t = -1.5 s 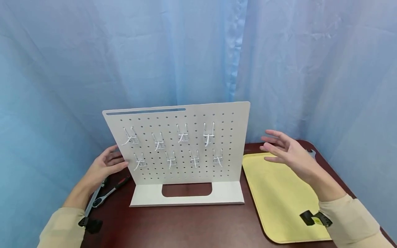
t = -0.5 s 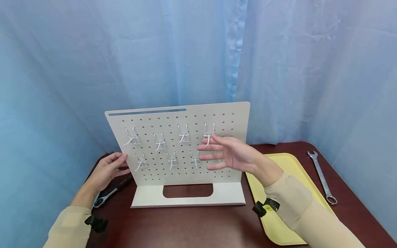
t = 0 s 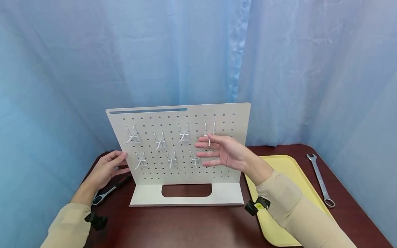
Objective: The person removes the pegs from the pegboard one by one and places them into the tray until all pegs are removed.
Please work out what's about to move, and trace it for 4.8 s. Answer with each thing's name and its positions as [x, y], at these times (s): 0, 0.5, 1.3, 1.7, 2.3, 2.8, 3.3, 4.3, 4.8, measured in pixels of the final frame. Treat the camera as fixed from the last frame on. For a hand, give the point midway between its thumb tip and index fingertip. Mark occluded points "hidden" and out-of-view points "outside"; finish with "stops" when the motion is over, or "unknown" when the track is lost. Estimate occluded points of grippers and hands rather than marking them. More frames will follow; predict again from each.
white metal peg hook: [210, 136] [210, 136] [209, 136] [209, 135] [216, 132] [237, 136] [273, 139] [263, 163] [258, 165]
right hand: [206, 137] [206, 137] [205, 137] [206, 138] [213, 135] [233, 140] [269, 142] [260, 166] [256, 170]

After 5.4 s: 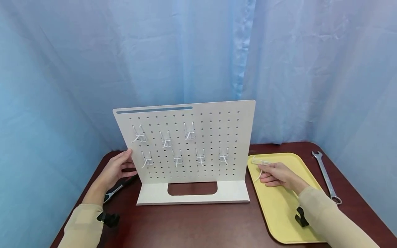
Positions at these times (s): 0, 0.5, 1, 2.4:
right hand: [261, 169] [262, 168] [262, 155] [191, 138]

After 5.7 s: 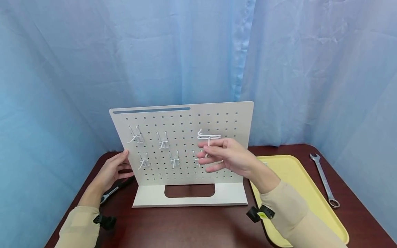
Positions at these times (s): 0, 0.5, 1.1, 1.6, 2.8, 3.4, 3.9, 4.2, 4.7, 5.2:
white metal peg hook: [209, 138] [249, 139] [283, 148] [279, 160] [277, 163] [275, 164] stops
right hand: [205, 147] [244, 146] [278, 153] [274, 164] [272, 167] [273, 167] [275, 169] [275, 162] [256, 154] [218, 143]

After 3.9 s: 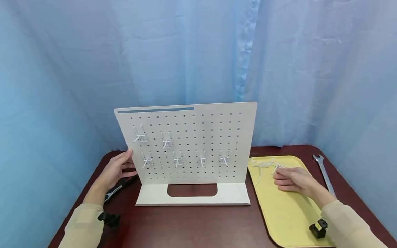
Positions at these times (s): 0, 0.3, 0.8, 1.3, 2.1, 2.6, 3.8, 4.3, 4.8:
right hand: [278, 169] [278, 163] [259, 154] [221, 143] [173, 145] [168, 145] [166, 144] stops

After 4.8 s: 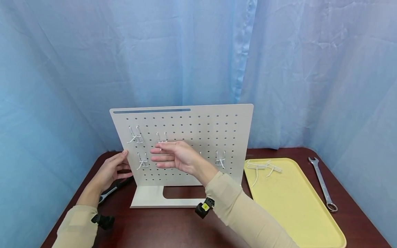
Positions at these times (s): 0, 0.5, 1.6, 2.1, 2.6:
white metal peg hook: [162, 142] [161, 142] [174, 141] [183, 138] [196, 138]
right hand: [160, 146] [159, 145] [173, 147] [182, 145] [194, 146]

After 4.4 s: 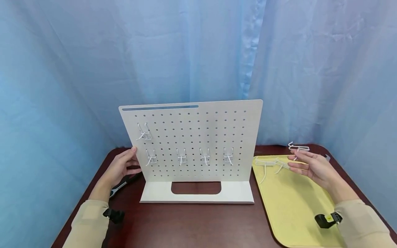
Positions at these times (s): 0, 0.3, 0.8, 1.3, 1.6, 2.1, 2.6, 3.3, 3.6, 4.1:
white metal peg hook: [298, 148] [300, 155] [300, 162] [296, 164] [295, 164] [295, 165] [294, 164] hidden hidden hidden
right hand: [295, 152] [298, 157] [298, 164] [294, 166] [294, 166] [295, 169] [299, 165] [288, 152] [271, 146] [243, 143]

